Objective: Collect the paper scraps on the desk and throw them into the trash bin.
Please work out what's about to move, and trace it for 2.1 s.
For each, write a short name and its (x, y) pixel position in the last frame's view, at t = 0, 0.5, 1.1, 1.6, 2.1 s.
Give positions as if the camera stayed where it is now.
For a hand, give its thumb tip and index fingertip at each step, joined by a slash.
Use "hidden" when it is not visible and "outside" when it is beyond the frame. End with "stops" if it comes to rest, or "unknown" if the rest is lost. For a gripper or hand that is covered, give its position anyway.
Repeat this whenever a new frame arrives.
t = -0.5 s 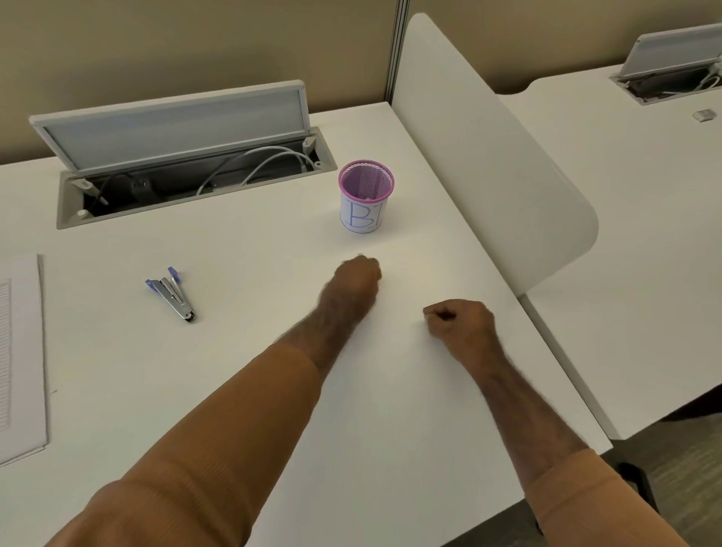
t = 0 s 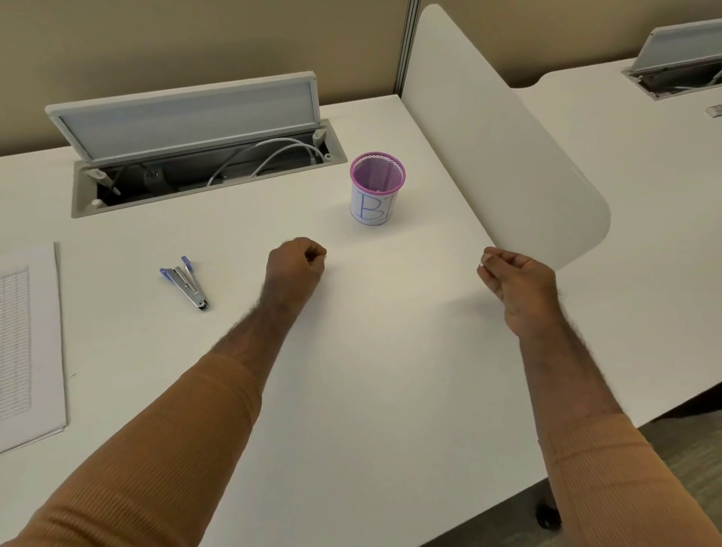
left hand: (314, 257)/(320, 255) (363, 167)/(367, 167) (375, 175)/(372, 171) (374, 170)/(372, 160) (314, 216)/(287, 175)
right hand: (484, 258)/(488, 252) (397, 171)/(398, 168) (376, 165)/(384, 163) (393, 161)/(390, 159) (352, 232)/(370, 192)

